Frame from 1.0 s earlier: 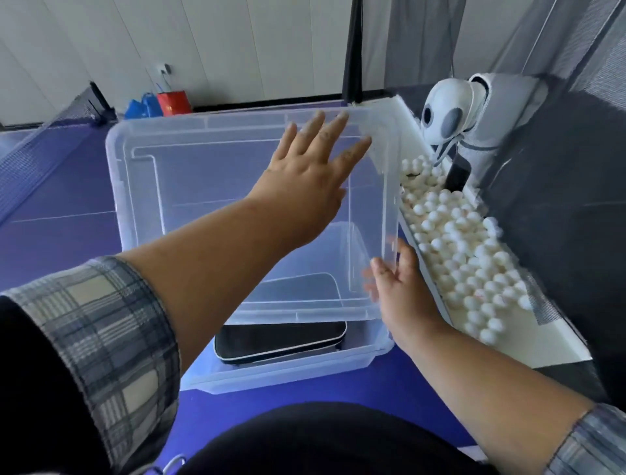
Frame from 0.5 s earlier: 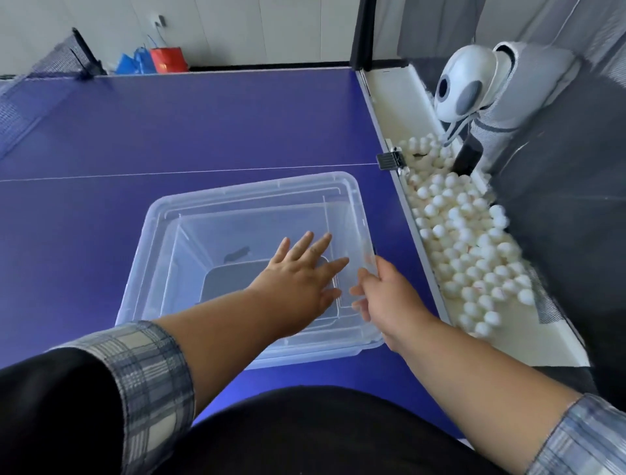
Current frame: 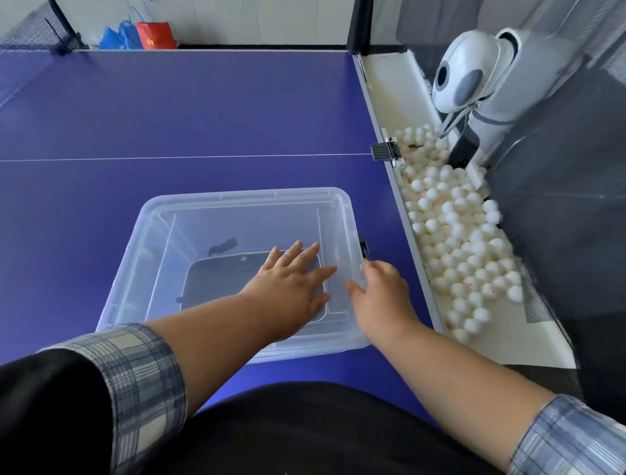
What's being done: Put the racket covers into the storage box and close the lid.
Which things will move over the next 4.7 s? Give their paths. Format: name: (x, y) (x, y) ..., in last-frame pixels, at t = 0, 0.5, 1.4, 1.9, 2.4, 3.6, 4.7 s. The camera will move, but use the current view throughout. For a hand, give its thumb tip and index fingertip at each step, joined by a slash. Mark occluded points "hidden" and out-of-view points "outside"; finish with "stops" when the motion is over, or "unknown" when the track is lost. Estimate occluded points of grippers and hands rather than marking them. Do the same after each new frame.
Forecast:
clear plastic storage box lid: (238, 266) (250, 266) (247, 270) (246, 270) (240, 267) (243, 273) (229, 285)
left hand: (328, 291)/(334, 262) (339, 286)/(341, 260) (330, 309)/(332, 282) (336, 287)/(350, 251) (346, 290)/(362, 260) (143, 287)/(121, 276) (154, 282)/(127, 239)
right hand: (347, 278)/(361, 261) (353, 271)/(382, 254) (340, 287)/(373, 269) (344, 279)/(352, 273) (346, 278)/(366, 261) (172, 278)/(192, 247) (187, 265)/(208, 240)

